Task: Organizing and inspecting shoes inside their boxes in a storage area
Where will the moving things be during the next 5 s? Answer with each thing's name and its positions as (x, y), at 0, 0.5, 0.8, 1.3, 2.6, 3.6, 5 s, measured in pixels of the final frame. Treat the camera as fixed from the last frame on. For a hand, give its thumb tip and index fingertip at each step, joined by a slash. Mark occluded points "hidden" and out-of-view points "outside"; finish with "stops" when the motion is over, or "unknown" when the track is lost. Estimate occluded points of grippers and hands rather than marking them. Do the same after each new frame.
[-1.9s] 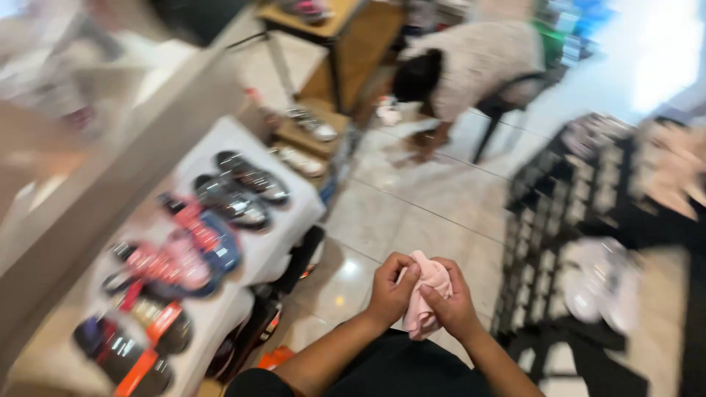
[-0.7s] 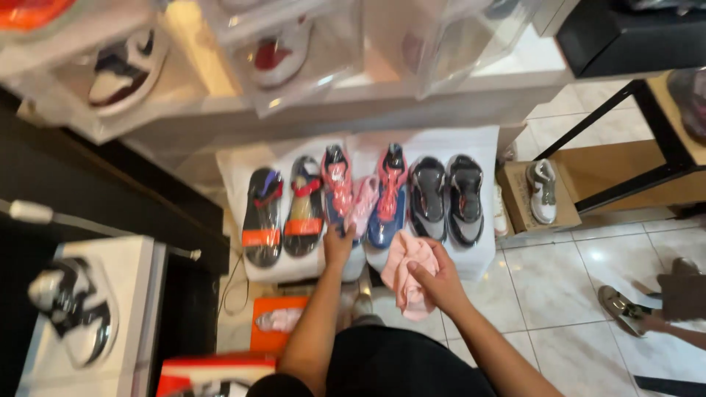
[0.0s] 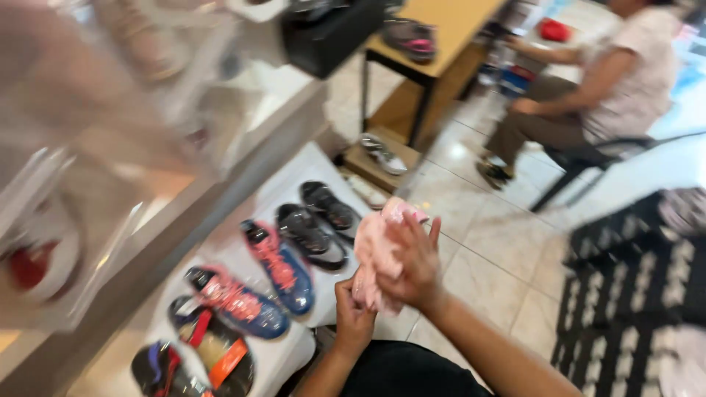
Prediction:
pink cleaning cloth: (381, 251) outside outside outside outside outside outside
small pink Nike shoe: (388, 245) (644, 348) outside outside outside outside outside
left hand: (374, 301)/(361, 283) (605, 372)/(599, 343) outside outside outside outside outside
right hand: (378, 268)/(393, 252) outside outside outside outside outside outside

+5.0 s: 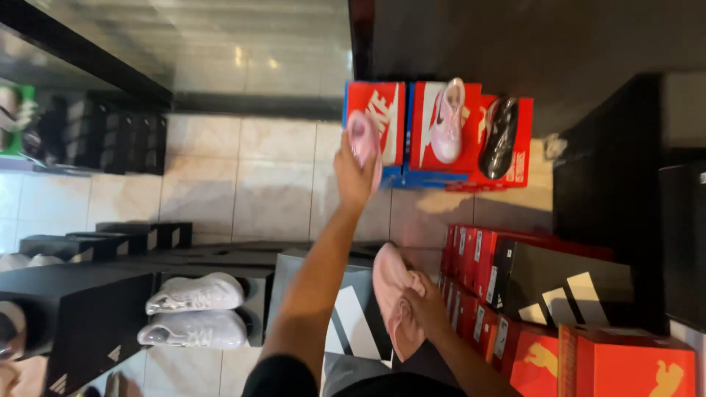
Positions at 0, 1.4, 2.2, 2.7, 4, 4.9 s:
pink cleaning cloth: (396, 298) (393, 259) (338, 267) (314, 250) (393, 273) (383, 256)
left hand: (372, 156)/(345, 132) (338, 267)/(316, 253) (304, 281)/(293, 268) (301, 281)/(292, 268) (299, 282)/(290, 269) (293, 305)/(283, 293)
right hand: (405, 292)/(403, 276) (395, 264)/(406, 243) (343, 297)/(334, 279) (305, 249)/(302, 247) (394, 270)/(392, 259) (361, 293)/(356, 274)

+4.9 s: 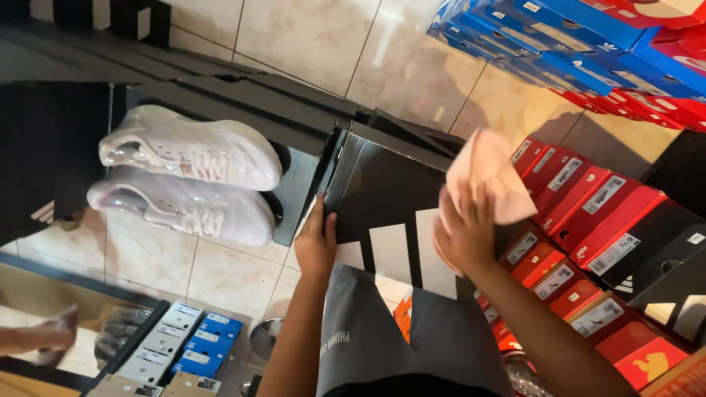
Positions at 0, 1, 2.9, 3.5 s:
pink cleaning cloth: (487, 187) (384, 231) (395, 277) (424, 356)
large black Adidas shoebox: (397, 215) (397, 215) (397, 215) (454, 249)
left hand: (334, 215)/(324, 196) (399, 236)/(394, 210) (387, 273)/(374, 266) (440, 260)/(425, 216)
right hand: (430, 226)/(433, 199) (450, 221)/(465, 191) (453, 217)/(466, 191) (552, 206)/(523, 186)

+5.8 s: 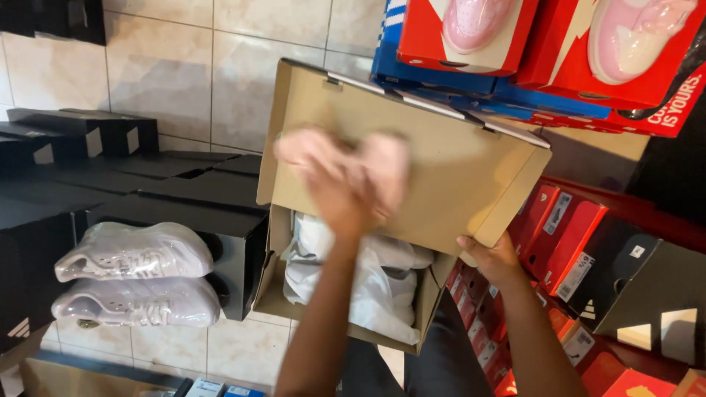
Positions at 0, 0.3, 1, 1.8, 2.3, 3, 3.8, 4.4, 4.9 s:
pink cleaning cloth: (353, 165) (458, 181) (363, 271) (333, 346) (282, 338) (298, 356) (316, 372) (353, 332) (403, 322)
large black Adidas shoebox: (381, 215) (380, 209) (388, 243) (349, 277) (361, 274) (377, 280) (354, 259) (342, 222) (362, 209)
left hand: (349, 167)/(331, 144) (454, 187)/(450, 175) (342, 283)/(348, 280) (305, 308)/(314, 305) (292, 307)/(255, 285) (315, 321)/(311, 300) (302, 332)/(308, 335) (328, 302)/(335, 303) (377, 298)/(379, 295)
right hand: (463, 242)/(468, 220) (471, 246)/(471, 233) (480, 285)/(491, 249) (416, 274)/(422, 245) (447, 266)/(468, 244) (465, 240)/(461, 234) (482, 209)/(470, 210) (419, 251)/(416, 250) (403, 217)/(407, 193)

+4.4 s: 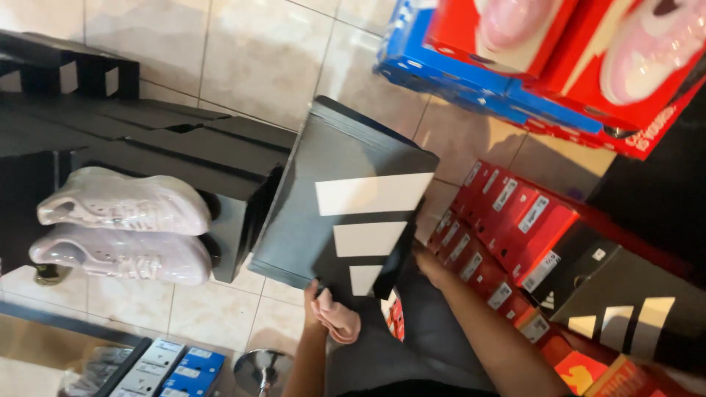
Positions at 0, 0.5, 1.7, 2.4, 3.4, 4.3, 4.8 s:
pink cleaning cloth: (336, 316) (390, 310) (312, 136) (376, 118) (370, 107) (315, 167) (310, 167)
large black Adidas shoebox: (342, 204) (377, 193) outside (346, 22) (373, 21) (273, 20) (273, 20)
left hand: (314, 284)/(320, 286) (366, 284)/(368, 281) (281, 103)/(285, 97) (360, 90)/(353, 87) (337, 95)/(341, 99) (322, 211)/(309, 217) (331, 199)/(317, 208)
right hand: (415, 242)/(409, 241) (423, 206)/(425, 182) outside outside (387, 27)/(387, 6) (328, 196)/(305, 187) (321, 194)/(307, 176)

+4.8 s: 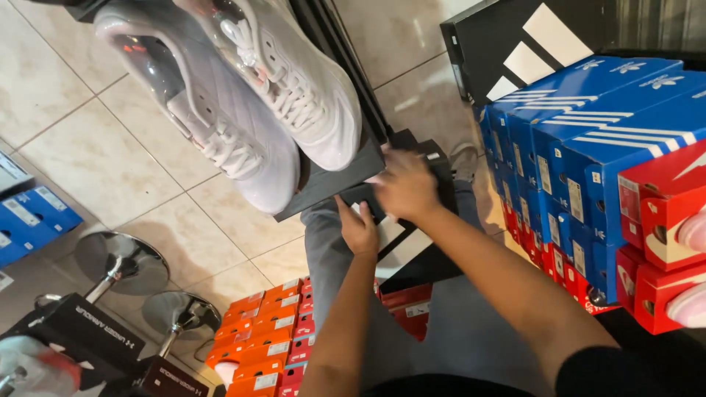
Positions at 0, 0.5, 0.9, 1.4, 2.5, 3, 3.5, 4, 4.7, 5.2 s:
pink cleaning cloth: (384, 168) (382, 195) (421, 172) (403, 179) (428, 191) (425, 259) (391, 226) (412, 216) (407, 172) (456, 237)
smaller black Adidas shoebox: (406, 237) (406, 237) (406, 237) (406, 237) (405, 246) (395, 247) (416, 236) (424, 243) (445, 235) (443, 254)
left hand: (364, 203)/(337, 194) (360, 213)/(339, 204) (354, 214)/(329, 204) (343, 217)/(328, 202) (337, 225)/(321, 215) (319, 229)/(305, 220) (329, 220)/(316, 211) (350, 217)/(327, 197) (354, 214)/(335, 195) (340, 210)/(318, 190)
right hand: (372, 199)/(370, 171) (373, 197)/(370, 191) (409, 162)/(408, 161) (403, 171)/(405, 159) (419, 201)/(417, 168) (426, 249)/(414, 230) (385, 241)/(392, 221) (397, 240)/(400, 219) (388, 195)/(401, 176) (424, 241)/(451, 231)

